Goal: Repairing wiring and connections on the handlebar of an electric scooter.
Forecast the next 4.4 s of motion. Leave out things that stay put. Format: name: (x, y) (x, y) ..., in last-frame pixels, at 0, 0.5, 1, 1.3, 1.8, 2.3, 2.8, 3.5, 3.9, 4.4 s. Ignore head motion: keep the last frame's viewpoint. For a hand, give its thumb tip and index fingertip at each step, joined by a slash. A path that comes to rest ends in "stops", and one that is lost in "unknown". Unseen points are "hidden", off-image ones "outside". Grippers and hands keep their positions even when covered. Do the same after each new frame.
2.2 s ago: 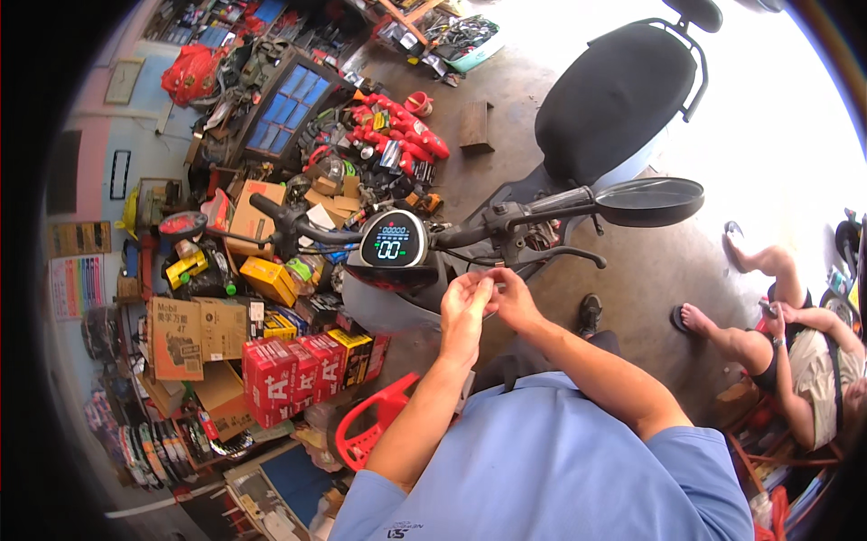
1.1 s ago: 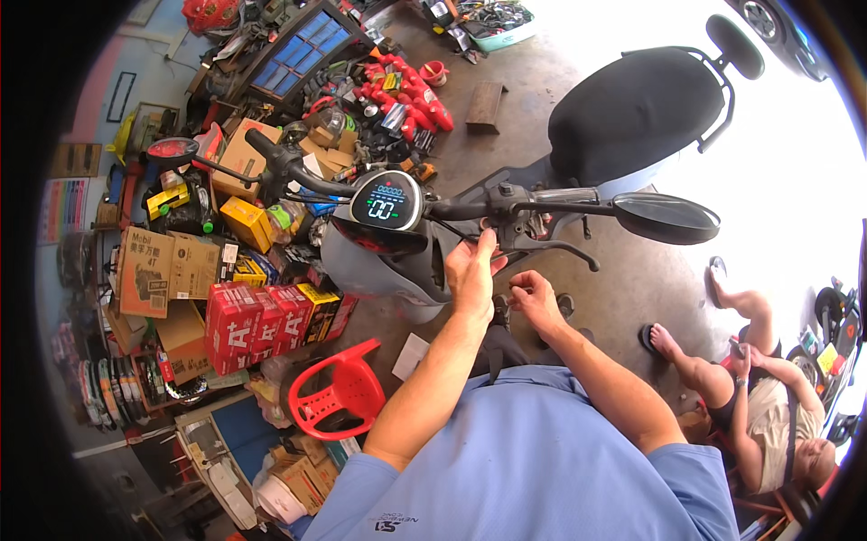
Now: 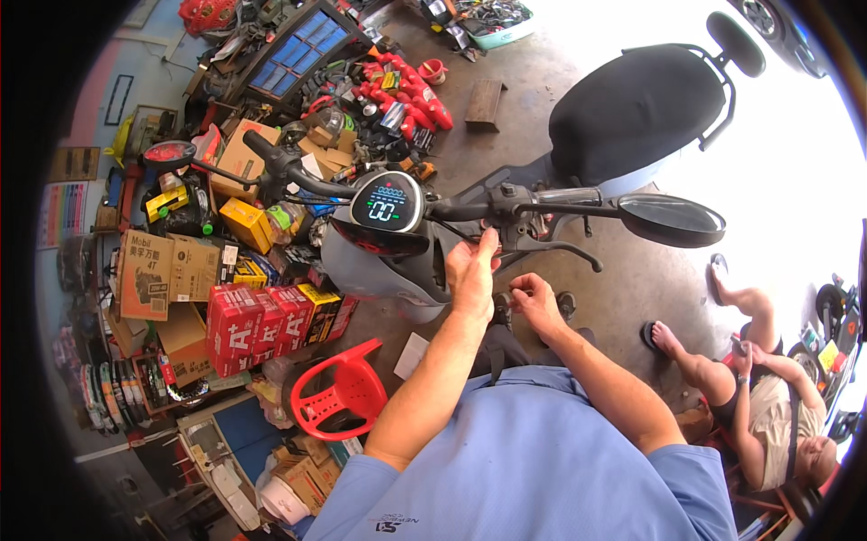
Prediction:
left hand: (492, 232)/(492, 242) (492, 231)/(492, 243) (493, 233)/(492, 242) (493, 232)/(491, 240) (490, 232)/(491, 244) (490, 229)/(492, 244) (490, 231)/(489, 244) (488, 236)/(487, 229) (489, 237)/(486, 233) (460, 238)/(458, 229)

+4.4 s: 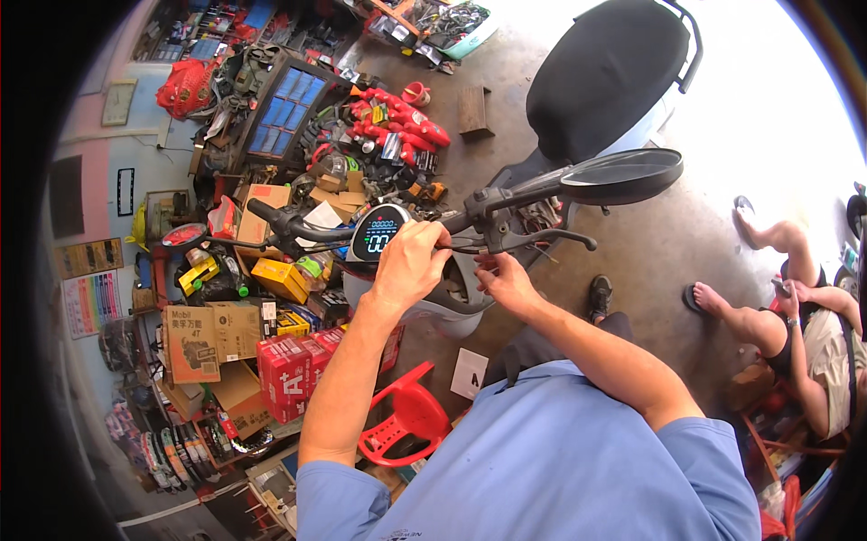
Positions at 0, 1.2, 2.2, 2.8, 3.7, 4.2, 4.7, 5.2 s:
black brake switch wire with connector: (467, 250) (478, 255) (474, 241) (497, 236) stops
left hand: (448, 251)/(444, 243) (463, 244)/(460, 243) (469, 276)/(464, 274) (514, 236)/(509, 233) (511, 233)/(506, 231) stops
right hand: (479, 272)/(480, 262) (507, 258)/(504, 251) (481, 230)/(485, 228) (480, 231)/(484, 222) (486, 228)/(486, 217) (485, 228)/(486, 222) (486, 226)/(485, 219) (487, 226)/(487, 214)

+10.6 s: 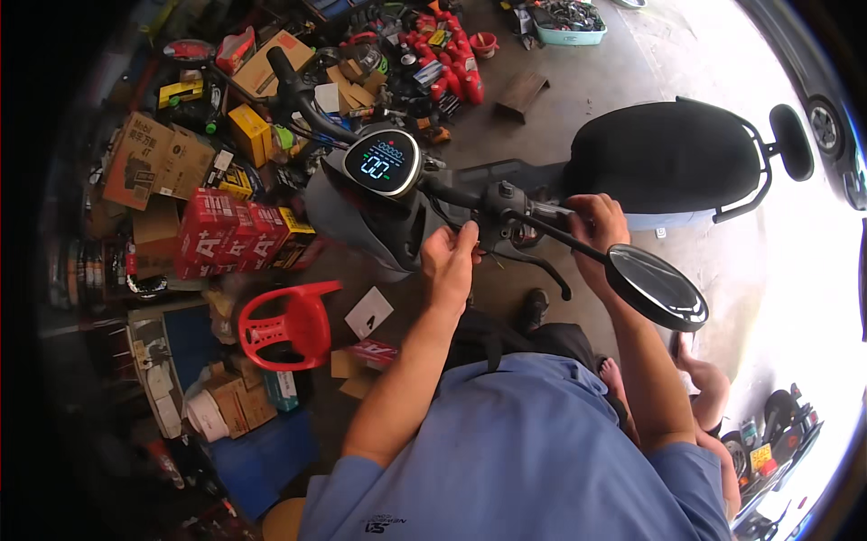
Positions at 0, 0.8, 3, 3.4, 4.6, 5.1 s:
black brake switch wire with connector: (462, 230) (456, 231) (483, 230) stops
left hand: (475, 224)/(477, 238) (472, 225)/(475, 236) (497, 244)/(494, 242) stops
right hand: (578, 216)/(578, 205) (553, 201)/(551, 194) (481, 226)/(495, 223) (487, 225)/(497, 223) (481, 228)/(489, 225) (487, 222)/(483, 216)

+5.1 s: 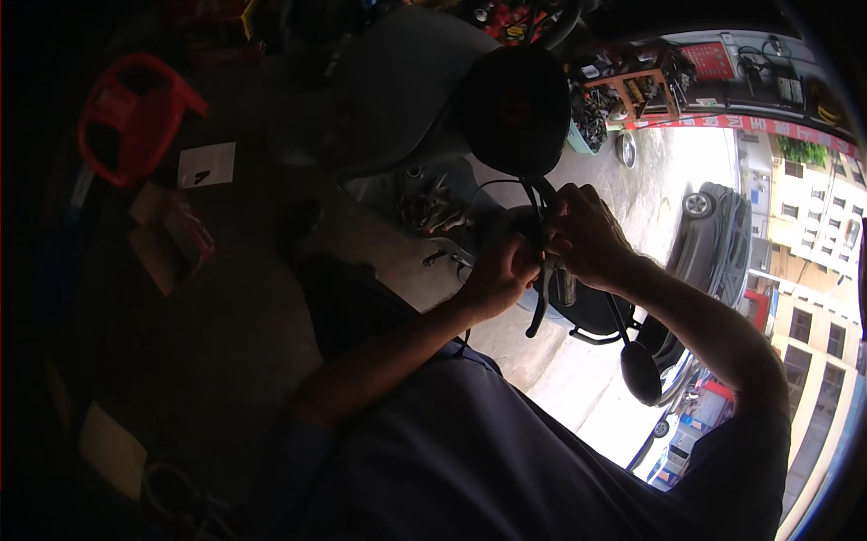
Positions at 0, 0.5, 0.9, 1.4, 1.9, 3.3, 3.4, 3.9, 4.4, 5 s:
left hand: (538, 267)/(536, 259) (538, 268)/(539, 256) (538, 267)/(540, 256) (539, 268)/(541, 257) (537, 268)/(538, 258) (544, 264)/(534, 250) (542, 264)/(529, 250) (542, 262)/(527, 245) stops

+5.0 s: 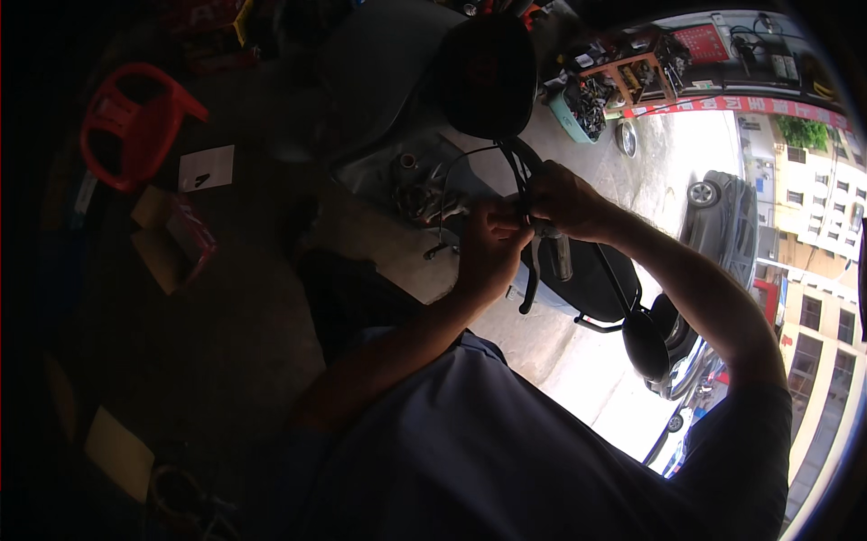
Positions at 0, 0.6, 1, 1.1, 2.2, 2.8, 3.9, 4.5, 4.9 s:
black brake switch wire with connector: (527, 218) (527, 218) (526, 216) (528, 215) (526, 219) (528, 220) (512, 203) stops
left hand: (530, 230)/(511, 211) (530, 231)/(512, 213) (531, 230)/(512, 212) (530, 230)/(512, 211) (530, 233)/(511, 207) (531, 233)/(512, 211) (524, 208)/(518, 211) (513, 200)/(509, 210) (511, 207)/(506, 216)
right hand: (536, 216)/(532, 214) (533, 210)/(532, 207) (536, 218)/(534, 213) (535, 206)/(534, 201) (533, 217)/(531, 216) (537, 218)/(538, 213) (548, 286)/(587, 263) (526, 285)/(585, 248) (537, 280)/(587, 251)

